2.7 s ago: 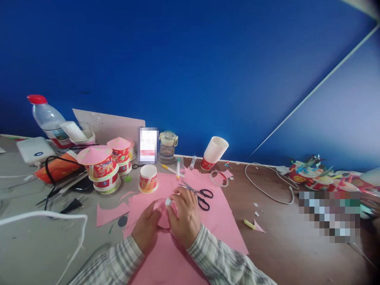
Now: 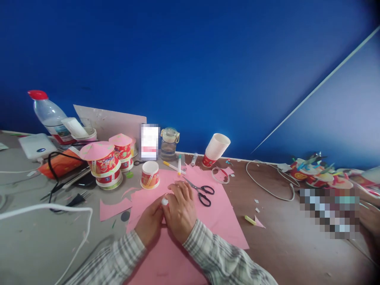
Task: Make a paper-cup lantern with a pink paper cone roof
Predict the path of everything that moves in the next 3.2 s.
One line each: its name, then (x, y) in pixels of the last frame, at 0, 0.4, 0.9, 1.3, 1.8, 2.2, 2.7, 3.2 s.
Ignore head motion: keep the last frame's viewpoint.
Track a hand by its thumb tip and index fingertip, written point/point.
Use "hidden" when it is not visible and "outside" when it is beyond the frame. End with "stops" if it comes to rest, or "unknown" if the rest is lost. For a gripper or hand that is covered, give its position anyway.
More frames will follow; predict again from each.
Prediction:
small white glue bottle: (165, 202) (174, 195) (167, 201) (176, 192) (166, 200) (181, 186) (179, 188) (179, 191)
right hand: (165, 203)/(164, 201) (173, 195)/(173, 193) (166, 202)/(167, 198) (176, 192)/(176, 191) (167, 202)/(166, 200) (178, 190)/(178, 185) (182, 192)/(177, 184) (183, 192)/(177, 188)

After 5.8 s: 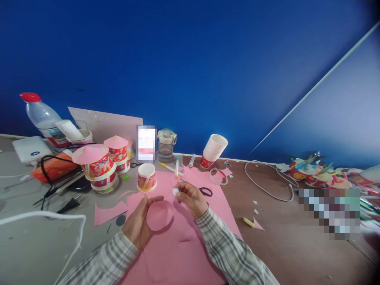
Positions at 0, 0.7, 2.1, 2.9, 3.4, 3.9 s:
pink paper cone: (160, 215) (153, 210) (158, 204) (161, 208) (163, 210) (164, 208)
small white glue bottle: (176, 192) (155, 217) (158, 206) (163, 202) (165, 199) (167, 195)
left hand: (144, 195)/(159, 194) (142, 193)/(159, 194) (164, 207)/(160, 205) (166, 208)/(161, 209) (149, 199)/(162, 190) (153, 211)/(163, 195)
right hand: (175, 194)/(175, 188) (157, 218)/(155, 217) (161, 207)/(162, 210) (160, 209)/(160, 211) (165, 200)/(165, 200) (168, 196)/(167, 193)

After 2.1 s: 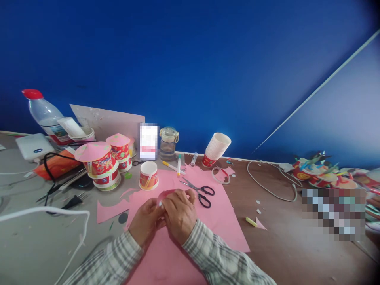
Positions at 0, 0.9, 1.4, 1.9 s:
pink paper cone: (160, 203) (164, 206) (166, 208) (167, 206)
small white glue bottle: (160, 204) (165, 200) (167, 197) (170, 194)
left hand: (167, 206)/(162, 204) (168, 207)/(164, 207) (151, 197)/(165, 188) (156, 209)/(165, 193)
right hand: (163, 205)/(164, 209) (162, 207)/(162, 210) (167, 199)/(168, 199) (170, 195)/(169, 192)

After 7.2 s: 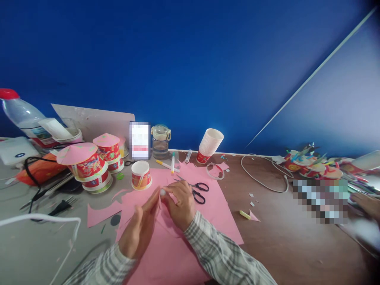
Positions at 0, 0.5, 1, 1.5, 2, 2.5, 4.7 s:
pink paper cone: (163, 206) (159, 205) (158, 197) (152, 200) (149, 202) (150, 202) (141, 179)
small white glue bottle: (163, 193) (165, 190) (169, 189) (172, 189) (169, 193) hidden (170, 201)
short red paper-cup lantern body: (141, 176) (141, 176) (141, 176) (141, 176) (141, 176) (141, 176) (141, 188)
left hand: (139, 208)/(157, 192) (154, 203)/(157, 197) (144, 195)/(152, 188) (138, 193)/(152, 188) (137, 194)/(152, 191) (136, 198)/(148, 187) (153, 186)/(146, 171)

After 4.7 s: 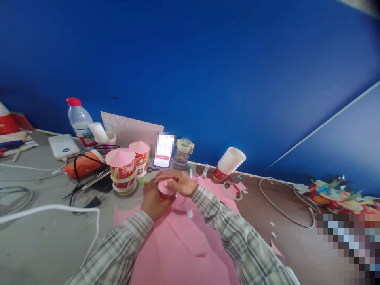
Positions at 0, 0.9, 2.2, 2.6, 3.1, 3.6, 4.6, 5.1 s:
pink paper cone: (167, 187) (192, 211) (205, 232) (203, 231) (205, 232) (205, 223) (196, 220) (170, 186)
short red paper-cup lantern body: (164, 196) (189, 220) hidden hidden hidden (201, 238) (198, 239) (179, 201)
left hand: (174, 196)/(169, 180) (195, 223)/(194, 202) (207, 243)/(205, 213) (206, 242)/(202, 213) (205, 242)/(204, 214) (203, 239)/(198, 209) (202, 238)/(192, 203) (178, 202)/(172, 188)
right hand: (163, 182)/(156, 179) (190, 208)/(182, 201) (200, 246)/(192, 221) (196, 245)/(191, 220) (208, 252)/(193, 217) (235, 235)/(206, 206) (236, 218)/(209, 194) (214, 203)/(212, 195)

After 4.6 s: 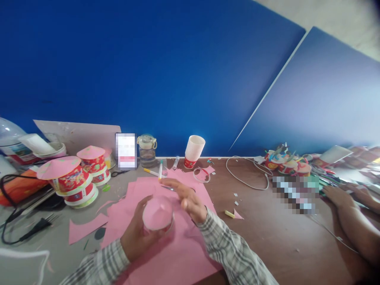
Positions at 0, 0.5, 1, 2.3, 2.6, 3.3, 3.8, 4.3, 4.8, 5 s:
pink paper cone: (158, 213) (132, 187) hidden (140, 192) (141, 192) (142, 191) (138, 188) (146, 199) (140, 194) (140, 192)
short red paper-cup lantern body: (157, 230) (140, 200) hidden (142, 205) (142, 206) (144, 204) (143, 202) (149, 215) (145, 208) (145, 206)
white marker with yellow end: (160, 171) (160, 171) (160, 171) (160, 171) (160, 171) (160, 171) (167, 167) (162, 178) (174, 165) (179, 161)
left hand: (164, 228)/(155, 198) (139, 200)/(137, 188) unknown
right hand: (180, 200)/(162, 185) (183, 191)/(181, 185) (184, 198)/(183, 193) (181, 194)/(179, 188) (176, 193)/(171, 191) (165, 177)/(161, 171) (170, 164)/(168, 163) (168, 170)/(167, 174) (188, 160)/(187, 165) (186, 164)/(189, 170)

